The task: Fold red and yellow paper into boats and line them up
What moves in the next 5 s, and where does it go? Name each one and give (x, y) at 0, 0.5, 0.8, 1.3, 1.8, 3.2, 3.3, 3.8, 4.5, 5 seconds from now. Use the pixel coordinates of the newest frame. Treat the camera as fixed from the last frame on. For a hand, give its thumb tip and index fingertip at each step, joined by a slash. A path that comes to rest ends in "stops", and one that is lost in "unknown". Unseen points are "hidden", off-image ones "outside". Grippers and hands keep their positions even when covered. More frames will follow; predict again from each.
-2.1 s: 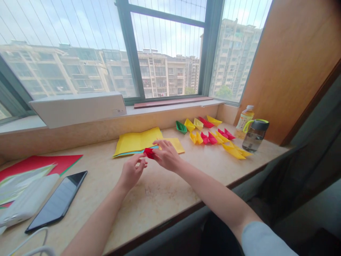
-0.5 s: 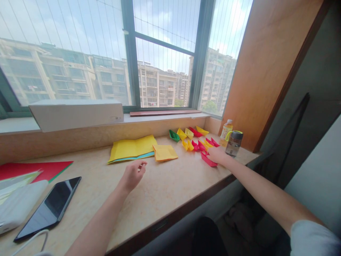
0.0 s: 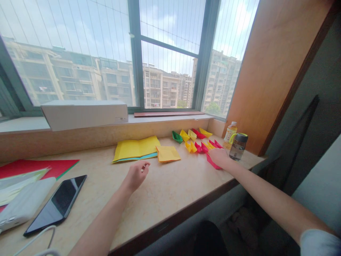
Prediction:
golden-yellow creased paper: (168, 154) (168, 154) (171, 151) (169, 151) (145, 159) (151, 161) (151, 161) (150, 161) (151, 162) (153, 163)
dark water bottle with green strap: (238, 146) (238, 146) (238, 146) (238, 146) (238, 146) (237, 142) (238, 145) (238, 145) (249, 143) (246, 145)
left hand: (148, 165)/(151, 167) (149, 166)/(151, 167) (148, 166)/(151, 166) (151, 167)/(153, 168) (151, 164)/(151, 156) (144, 162)/(145, 162) stops
right hand: (212, 154)/(212, 156) (176, 161)/(178, 162) (156, 155)/(161, 154) (163, 158)/(161, 157) (154, 163)/(147, 161) (232, 139)/(244, 133) (240, 143)/(258, 139) (233, 148)/(242, 144) (242, 146)/(253, 144) (219, 157)/(219, 157)

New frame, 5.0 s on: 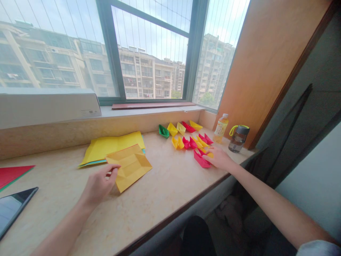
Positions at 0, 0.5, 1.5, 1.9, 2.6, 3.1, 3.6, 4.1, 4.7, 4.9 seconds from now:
red paper boat: (201, 159) (204, 160) (211, 160) (214, 160) stops
golden-yellow creased paper: (129, 167) (124, 170) (121, 171) (114, 169) (79, 166) (38, 170) (41, 171) (31, 199) outside outside
bright yellow paper sheet: (112, 146) (112, 146) (112, 146) (112, 146) (112, 146) (112, 146) (111, 155) (103, 159) (59, 161) (57, 160)
yellow paper boat: (209, 155) hidden hidden (218, 156) stops
yellow paper boat: hidden hidden (229, 156) (217, 156) stops
left hand: (118, 170)/(120, 168) (117, 170)/(121, 168) (117, 170)/(121, 168) (111, 168)/(115, 165) (83, 171)/(91, 160) (43, 178)/(52, 165) (54, 176)/(64, 162) unknown
right hand: (207, 155)/(208, 155) (208, 157)/(207, 158) (204, 151)/(203, 152) (155, 152)/(154, 151) (143, 157)/(140, 153) (140, 161)/(135, 158) (141, 153)/(134, 150) (141, 153)/(141, 155) (125, 168)/(118, 166) (113, 186)/(105, 187)

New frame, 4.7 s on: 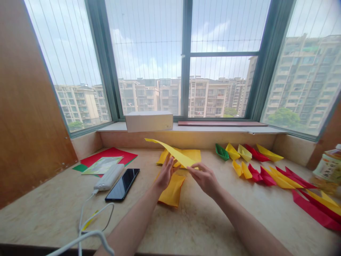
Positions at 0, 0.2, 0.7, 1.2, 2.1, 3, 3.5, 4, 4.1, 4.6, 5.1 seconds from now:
bright yellow paper sheet: (176, 153) (171, 151) (186, 169) (189, 177) (211, 143) (173, 165) (172, 164) (180, 166) (181, 165) (184, 165) (193, 155)
left hand: (172, 158)/(175, 152) (169, 158)/(172, 154) (179, 167)/(182, 164) (176, 165)/(179, 167) (166, 160)/(170, 156) (173, 168)/(182, 165) (162, 162)/(179, 160) (167, 162)/(177, 162) (172, 165)/(179, 163) (176, 168)/(180, 162) (168, 160)/(179, 161)
right hand: (192, 173)/(186, 169) (183, 184)/(177, 182) (208, 157)/(212, 150) (207, 159)/(209, 153) (220, 152)/(221, 147) (193, 177)/(181, 173) (198, 172)/(187, 167) (207, 166)/(202, 162) (209, 165)/(205, 160) (218, 157)/(219, 151) (210, 159)/(212, 153)

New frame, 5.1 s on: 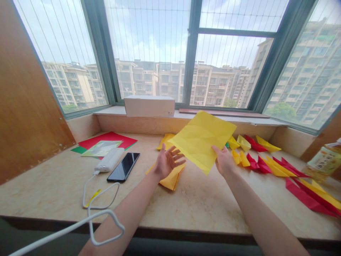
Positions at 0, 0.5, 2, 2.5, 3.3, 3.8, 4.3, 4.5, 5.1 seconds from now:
bright yellow paper sheet: (204, 138) (183, 145) (190, 161) (193, 156) (194, 159) (188, 157) (191, 153) stops
left hand: (169, 145)/(180, 146) (175, 149)/(178, 146) (184, 158)/(185, 150) (186, 158)/(188, 154) (186, 160)/(190, 155) (181, 154)/(184, 151) (183, 153)/(187, 151) (182, 153)/(184, 148) (181, 152)/(184, 149)
right hand: (212, 146)/(213, 141) (203, 157)/(198, 145) (198, 154)/(194, 149) (203, 148)/(198, 147) (203, 149)/(202, 141) (196, 156)/(195, 146) (201, 151)/(204, 139) (200, 152)/(197, 145) (202, 152)/(197, 147)

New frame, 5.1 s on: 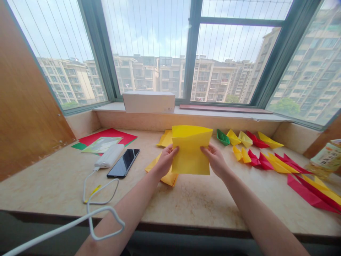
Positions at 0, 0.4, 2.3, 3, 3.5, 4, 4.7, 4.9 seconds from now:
bright yellow paper sheet: (191, 149) (193, 156) (192, 138) (191, 147) (191, 153) (188, 159) (183, 148) (185, 147)
left hand: (181, 149)/(184, 145) (182, 150)/(184, 144) (184, 151)/(187, 148) (183, 150)/(184, 146) (182, 148)/(183, 146) (180, 147)/(178, 147) (169, 141)/(168, 141) (171, 142)/(172, 142)
right hand: (202, 148)/(197, 143) (204, 149)/(202, 146) (203, 145)/(205, 135) (204, 145)/(197, 145) (206, 145)/(194, 150) (199, 150)/(192, 154) (193, 158)/(195, 139) (194, 155)/(195, 141)

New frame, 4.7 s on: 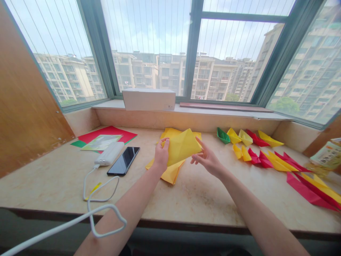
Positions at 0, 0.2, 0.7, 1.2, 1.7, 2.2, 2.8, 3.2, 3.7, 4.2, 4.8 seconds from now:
bright yellow paper sheet: (183, 146) (185, 145) (193, 151) (193, 170) (190, 163) (193, 169) (195, 161) (195, 157) (187, 146) (192, 141) (191, 143)
left hand: (170, 139)/(169, 139) (171, 140)/(172, 140) (178, 144)/(176, 140) (179, 148)/(181, 146) (178, 154)/(175, 142) (185, 166)/(187, 163) (188, 162)/(185, 141) (185, 156)/(185, 150) (183, 153)/(182, 148) (182, 145)/(183, 140) (181, 145)/(182, 149)
right hand: (193, 156)/(196, 137) (195, 153)/(196, 140) (205, 146)/(206, 141) (198, 160)/(196, 150) (202, 157)/(200, 147) (196, 161)/(190, 153) (203, 147)/(202, 141) (196, 154)/(191, 146) (195, 152)/(198, 139) (197, 148)/(206, 133) (198, 149)/(200, 138)

